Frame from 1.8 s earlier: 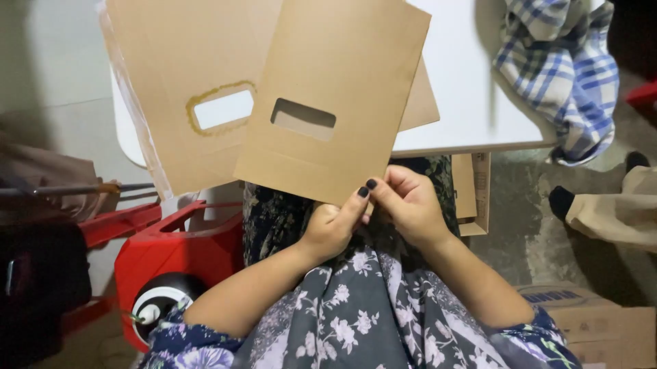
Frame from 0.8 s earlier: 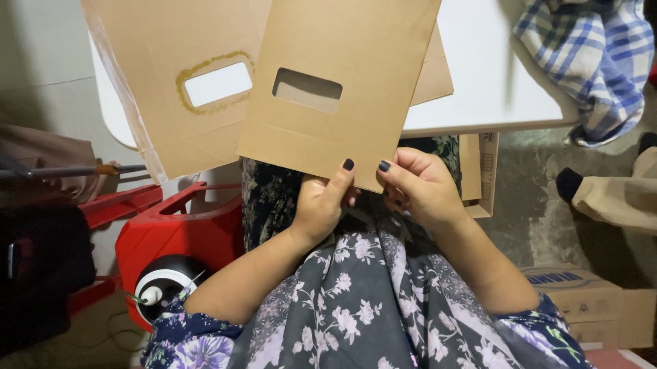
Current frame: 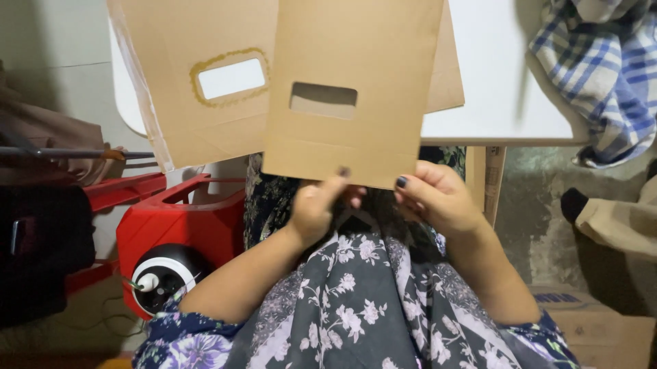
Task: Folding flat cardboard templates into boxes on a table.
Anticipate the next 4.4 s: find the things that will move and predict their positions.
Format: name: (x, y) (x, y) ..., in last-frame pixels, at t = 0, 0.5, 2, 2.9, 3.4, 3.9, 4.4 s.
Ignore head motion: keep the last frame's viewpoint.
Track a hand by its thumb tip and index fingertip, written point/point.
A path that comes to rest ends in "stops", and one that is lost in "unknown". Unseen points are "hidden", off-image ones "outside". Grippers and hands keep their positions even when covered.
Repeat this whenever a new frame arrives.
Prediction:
folded brown cardboard box with window: (352, 70) (378, 76) (391, 186) (406, 184) (434, 109) (381, 139) (380, 160)
left hand: (347, 178)/(362, 202) (311, 170)/(319, 186) (342, 185)/(318, 194) (384, 167)/(356, 184) (281, 156)/(286, 154) (308, 148)/(317, 164) (313, 149)/(319, 167)
right hand: (403, 179)/(399, 194) (436, 171)/(436, 186) (457, 150)/(450, 174) (497, 158)/(456, 163) outside (452, 142)/(437, 153) (464, 139)/(457, 154)

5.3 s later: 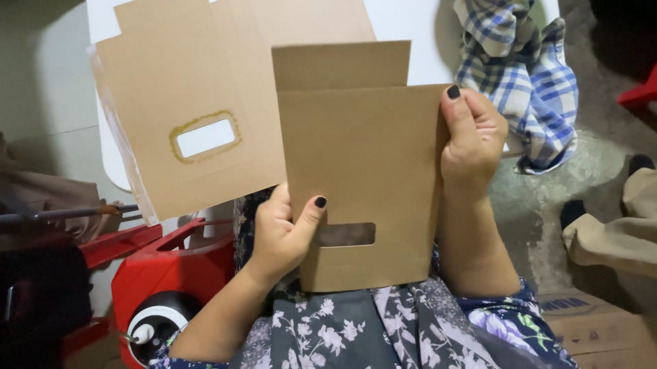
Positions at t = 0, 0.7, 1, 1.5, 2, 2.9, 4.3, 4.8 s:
folded brown cardboard box with window: (362, 176) (350, 132) (345, 123) (358, 98) (336, 118) (328, 131) (366, 138) (373, 141)
left hand: (322, 192)/(319, 192) (303, 161)/(305, 148) (320, 183)/(323, 181) (322, 197)/(330, 218) (374, 217)/(376, 236) (383, 232)/(384, 248) (385, 267)/(377, 285) (387, 269)/(376, 285)
right hand: (456, 92)/(446, 108) (429, 168)/(424, 191) (420, 181)/(420, 209) (421, 187)/(418, 214) (385, 213)/(383, 211) (375, 205)/(380, 233) (437, 152)/(442, 189) (495, 110)/(490, 140)

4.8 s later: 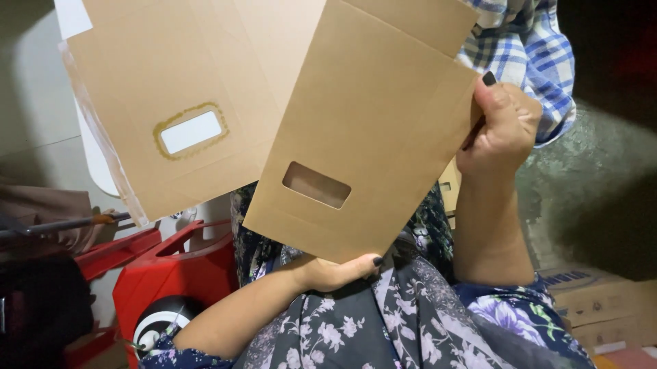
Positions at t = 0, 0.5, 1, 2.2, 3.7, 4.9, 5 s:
folded brown cardboard box with window: (364, 125) (334, 123) (318, 131) (311, 101) (301, 112) (338, 152) (335, 156)
left hand: (387, 255)/(378, 271) (377, 239)/(372, 258) (394, 243)/(389, 245) (357, 206)/(365, 229) (352, 196)/(357, 214) (228, 187)/(284, 184) (276, 167)/(287, 154)
right hand: (488, 83)/(485, 114) (403, 121)/(414, 163) (382, 154)/(385, 191) (355, 196)/(360, 216) (358, 207)/(368, 229) (400, 174)/(395, 180) (405, 166)/(390, 161)

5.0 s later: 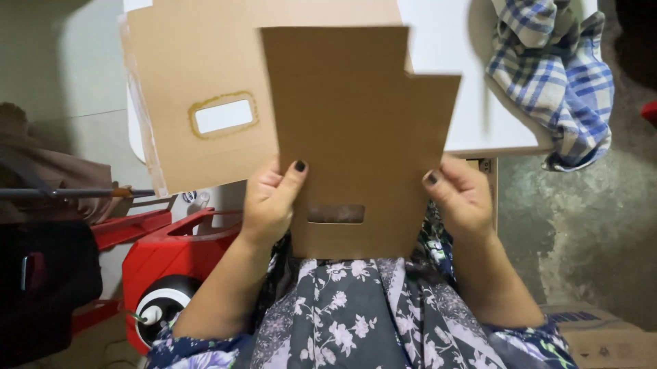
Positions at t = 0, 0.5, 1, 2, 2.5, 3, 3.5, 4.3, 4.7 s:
folded brown cardboard box with window: (359, 154) (372, 170) (365, 175) (362, 175) (354, 171) (354, 170) (359, 161) (370, 54) (358, 57)
blue and white plaid cloth: (551, 78) (551, 78) (551, 78) (551, 78) (551, 78) (551, 78) (551, 78) (551, 78) (483, 73)
left hand: (302, 157)/(313, 147) (317, 156)/(325, 149) (290, 128)/(307, 124) (301, 168)/(314, 167) (298, 179)/(310, 176) (302, 195)/(315, 197) (301, 199)/(312, 191) (417, 150)/(409, 98) (423, 149)/(410, 100)
right hand: (427, 170)/(413, 165) (473, 115)/(455, 130) (460, 103)/(450, 122) (436, 157)/(420, 173) (417, 164)/(408, 193) (408, 172)/(398, 199) (411, 202)/(410, 227) (515, 105)/(510, 83) (465, 132)/(462, 130)

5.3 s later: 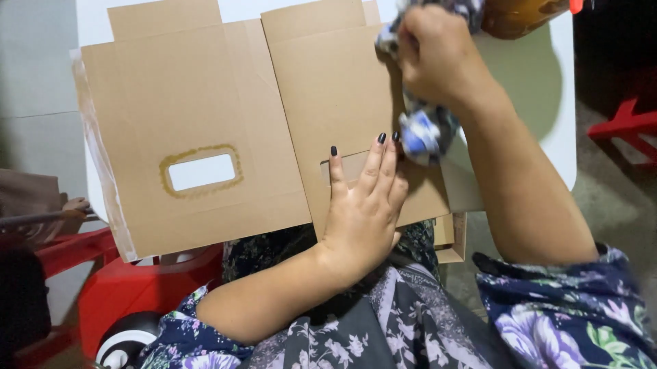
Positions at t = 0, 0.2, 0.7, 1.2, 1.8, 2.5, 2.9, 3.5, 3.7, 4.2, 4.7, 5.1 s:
folded brown cardboard box with window: (344, 115) (348, 115) (352, 109) (356, 112) (372, 166) (372, 210) (390, 211) (383, 241) (383, 232) (381, 201) (398, 175) (438, 159)
blue and white plaid cloth: (426, 87) (421, 80) (460, 136) (508, 113) (533, 148) stops
left hand: (404, 228)/(404, 174) (399, 214)/(403, 167) (411, 227)/(404, 157) (410, 228)/(400, 160) (401, 278)/(419, 258) (399, 327)/(417, 310) outside/(422, 301) (343, 221)/(343, 197) (341, 219)/(339, 193) (348, 203)/(347, 188) (372, 205)/(371, 191) (414, 270)/(397, 289)
right hand: (409, 41)/(411, 45) (402, 20)/(414, 34) (432, 169)/(442, 174) (508, 148)/(494, 150) (429, 224)/(441, 254) (445, 146)/(440, 159) (475, 120)/(473, 131) (454, 215)/(443, 224) (440, 234)/(434, 244) (453, 239)/(444, 246) (442, 250)/(439, 248) (481, 249)/(474, 249)

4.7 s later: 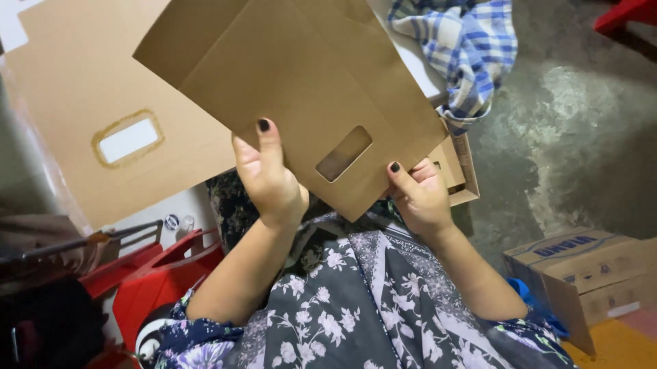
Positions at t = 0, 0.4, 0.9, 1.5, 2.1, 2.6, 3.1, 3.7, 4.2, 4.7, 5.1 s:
folded brown cardboard box with window: (303, 87) (351, 66) (303, 104) (292, 101) (294, 128) (283, 124) (267, 122) (317, 144) (468, 144) (456, 165) (448, 165)
left hand: (265, 114)/(262, 102) (364, 187)/(358, 213) (292, 164)/(300, 193) (300, 181)/(301, 212) (200, 175)/(205, 209) (268, 186)/(266, 223) (263, 182)/(266, 164) (305, 192)/(304, 179) (374, 139)/(370, 101) (412, 117)/(407, 47) (341, 153)/(304, 67)
right hand: (391, 161)/(389, 162) (423, 147)/(419, 150) (366, 199)/(375, 219) (333, 207)/(349, 237) (367, 232)/(393, 250) (391, 196)/(380, 183) (317, 179)/(319, 202) (413, 164)/(415, 157) (517, 193)/(519, 176) (466, 194)/(473, 190) (475, 159)/(474, 160)

